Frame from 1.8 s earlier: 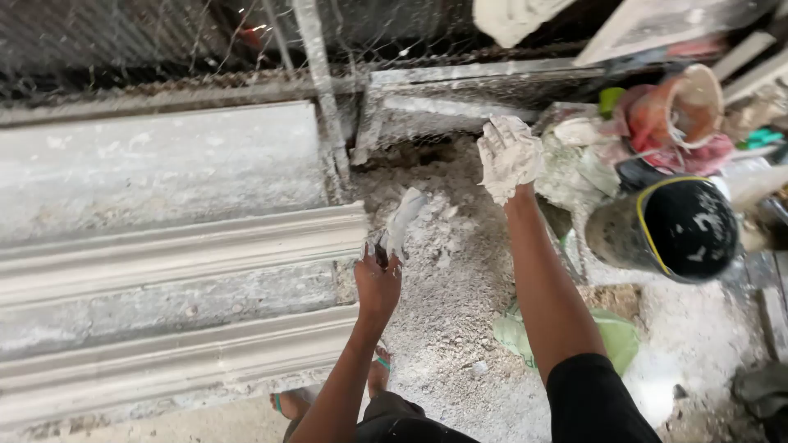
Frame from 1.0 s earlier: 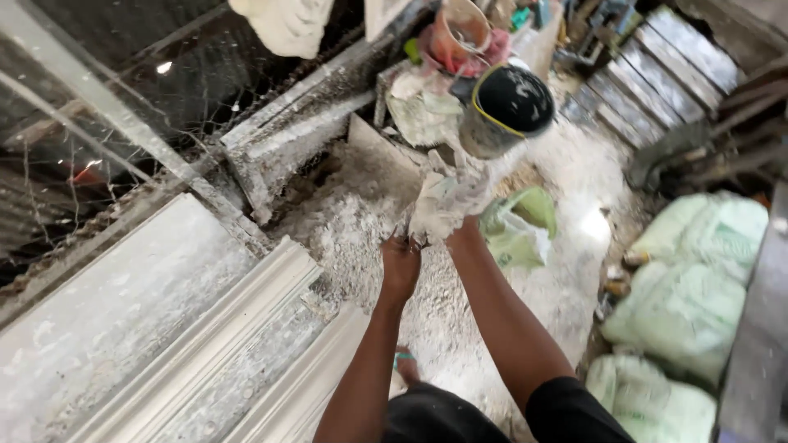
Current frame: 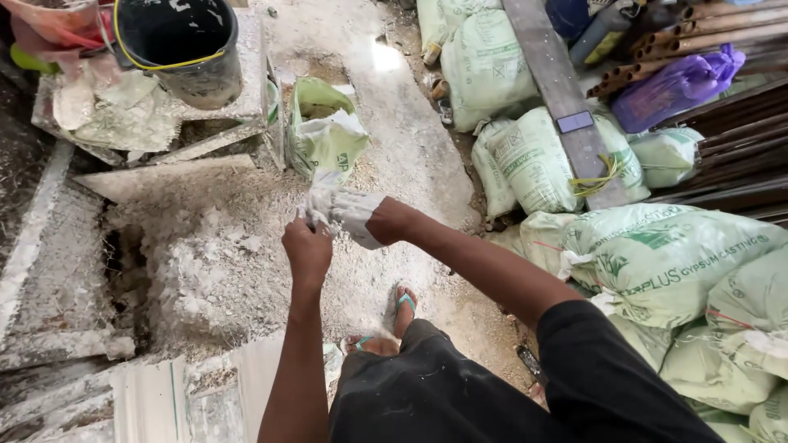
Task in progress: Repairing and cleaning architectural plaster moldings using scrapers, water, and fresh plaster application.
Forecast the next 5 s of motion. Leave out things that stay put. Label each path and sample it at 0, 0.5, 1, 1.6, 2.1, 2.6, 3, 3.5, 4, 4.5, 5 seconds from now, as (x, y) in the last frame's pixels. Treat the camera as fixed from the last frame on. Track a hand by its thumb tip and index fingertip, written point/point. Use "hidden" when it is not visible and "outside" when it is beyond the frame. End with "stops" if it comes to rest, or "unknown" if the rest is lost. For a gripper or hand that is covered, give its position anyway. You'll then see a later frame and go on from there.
blue plastic scraper: (320, 201) (334, 221) (284, 216) (321, 218) (311, 246) (228, 265) (193, 286) (323, 188) (393, 65) outside outside
left hand: (323, 220)/(320, 224) (346, 237)/(349, 229) (289, 241)/(295, 237) (332, 243)/(332, 233) (317, 266)/(305, 256) (250, 294)/(236, 300) (227, 315)/(213, 324) (331, 216)/(321, 214) (397, 88)/(392, 79) outside outside
right hand: (352, 228)/(325, 207) (343, 237)/(326, 224) (314, 230)/(300, 203) (347, 157)/(295, 177) (303, 235)/(317, 190) (308, 239)/(308, 247) (248, 231)/(239, 226) (434, 172)/(421, 170) (519, 47)/(506, 49) outside outside

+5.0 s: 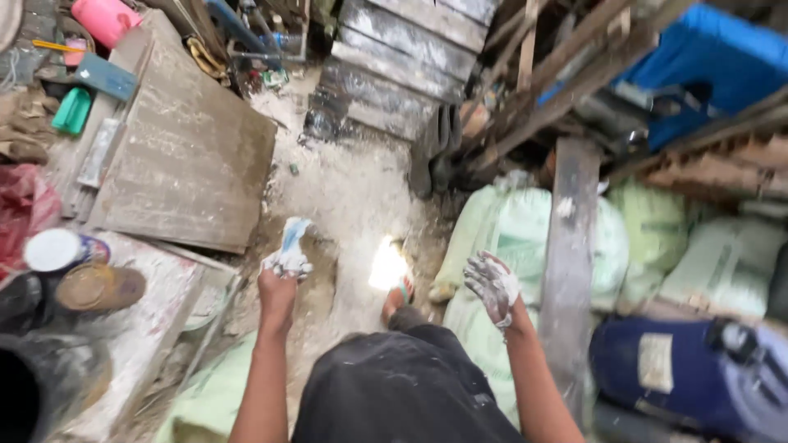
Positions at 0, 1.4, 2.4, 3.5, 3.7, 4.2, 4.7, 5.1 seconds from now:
blue plastic scraper: (292, 240) outside (291, 9) (293, 118) (281, 113) (287, 116) stops
left hand: (296, 260)/(297, 253) outside (314, 9)/(303, 16) (300, 113)/(302, 114) (281, 111)/(283, 121) (266, 73)/(261, 73) (258, 89)/(266, 92) (266, 89)/(261, 89)
right hand: (492, 264)/(482, 253) outside outside (263, 92)/(265, 90) (261, 90)/(263, 94) (256, 67)/(257, 77) (272, 89)/(273, 92) (272, 103)/(266, 108)

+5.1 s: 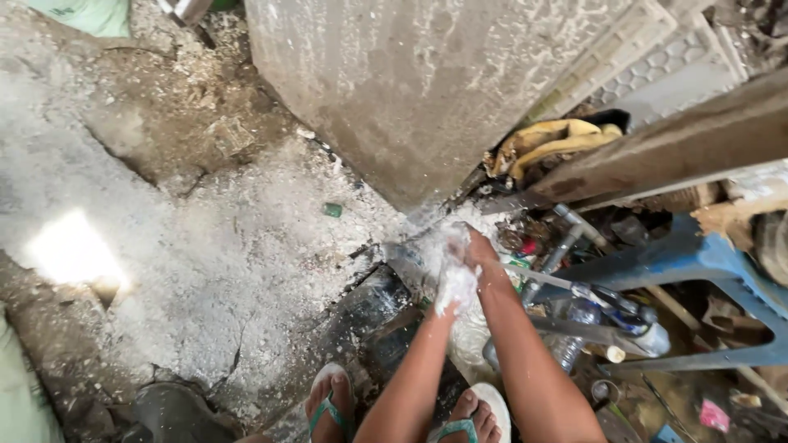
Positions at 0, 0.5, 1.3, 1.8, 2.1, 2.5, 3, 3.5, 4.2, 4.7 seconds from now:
left hand: (460, 242)/(468, 234) (469, 228)/(463, 223) (464, 222)/(461, 207) (489, 243)/(451, 235) (464, 223)/(472, 228) (473, 220)/(468, 227) (469, 219)/(479, 204) (470, 212)/(477, 194) (493, 235)/(493, 214) (487, 226)/(482, 225)
right hand: (450, 242)/(452, 227) (452, 241)/(450, 241) (448, 213)/(448, 222) (451, 195)/(445, 205) (451, 222)/(442, 231) (421, 278)/(456, 245) (464, 221)/(458, 219) (480, 218)/(469, 210) (492, 217)/(472, 223) (415, 281)/(451, 270)

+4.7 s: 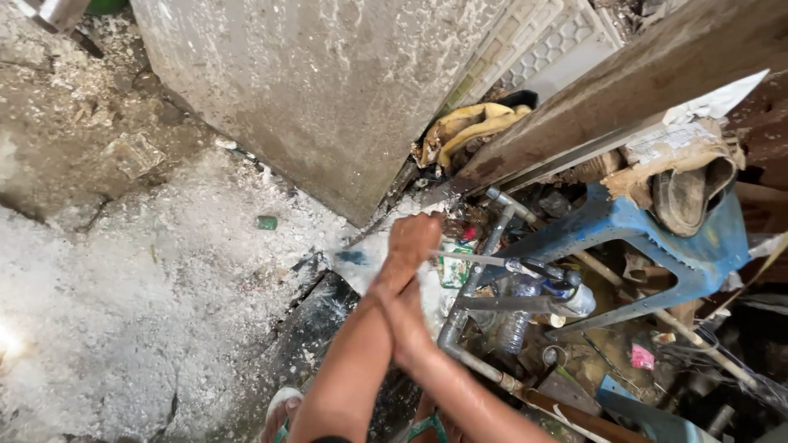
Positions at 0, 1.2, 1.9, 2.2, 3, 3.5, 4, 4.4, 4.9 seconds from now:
blue plastic scraper: (351, 257) (351, 257) (351, 257) (359, 259) (376, 260) (386, 242) (404, 252) (409, 252) (415, 261)
left hand: (436, 223)/(431, 222) (412, 222)/(410, 213) (386, 226)/(398, 238) (358, 267)/(351, 252) (360, 264)/(367, 258) (397, 244)/(374, 239) (388, 224)/(408, 233) (412, 234)/(418, 236) (398, 224)/(409, 232)
right hand: (373, 288)/(407, 271) (413, 216)/(401, 226) (409, 237)/(392, 230) (414, 244)/(414, 248) (420, 262)/(414, 262) (410, 256)/(418, 250) (406, 264)/(412, 265) (411, 269)/(415, 259) (415, 270)/(428, 255)

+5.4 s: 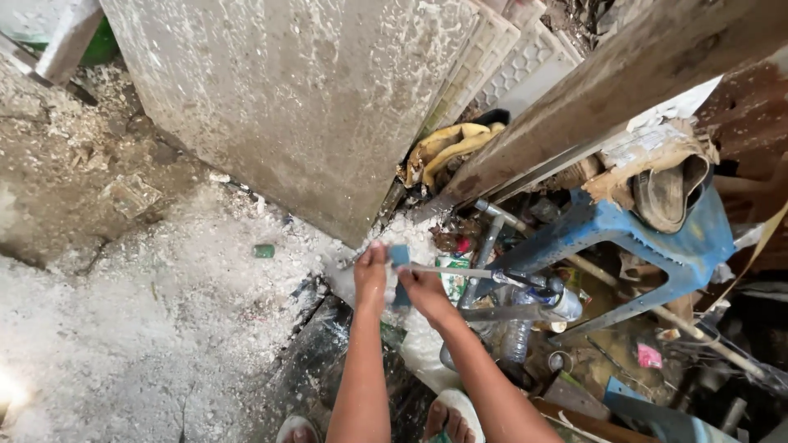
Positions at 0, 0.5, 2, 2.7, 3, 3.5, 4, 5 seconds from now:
blue plastic scraper: (400, 271) (407, 247) (403, 260) (431, 227) (438, 233) (442, 233) (426, 226) (425, 290)
left hand: (378, 244)/(389, 245) (400, 244)/(409, 244) (387, 219)/(411, 250) (429, 239)/(419, 212) (427, 246)/(418, 213) (422, 243)/(423, 247) (416, 233)/(411, 218) (583, 330)/(561, 331)
right hand: (401, 272)/(396, 273) (415, 254)/(416, 244) (410, 259)/(402, 252) (435, 237)/(414, 229) (419, 241)/(401, 238) (418, 236)/(412, 226) (413, 226)/(395, 231) (411, 257)/(423, 275)

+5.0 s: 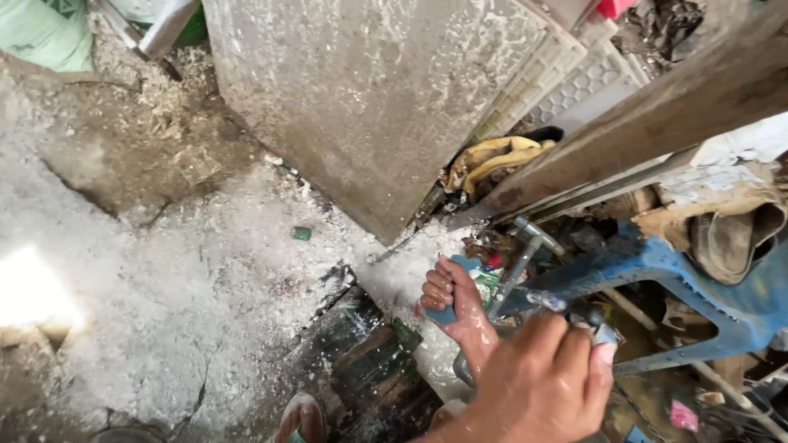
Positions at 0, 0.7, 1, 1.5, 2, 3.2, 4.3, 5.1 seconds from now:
blue plastic scraper: (451, 290) (423, 300) (371, 280) outside hidden hidden hidden hidden
left hand: (608, 359)/(583, 356) (467, 177)/(460, 170) (416, 194)/(413, 179) outside unknown
right hand: (442, 259)/(450, 278) (412, 261)/(415, 280) (366, 234)/(351, 248) outside unknown

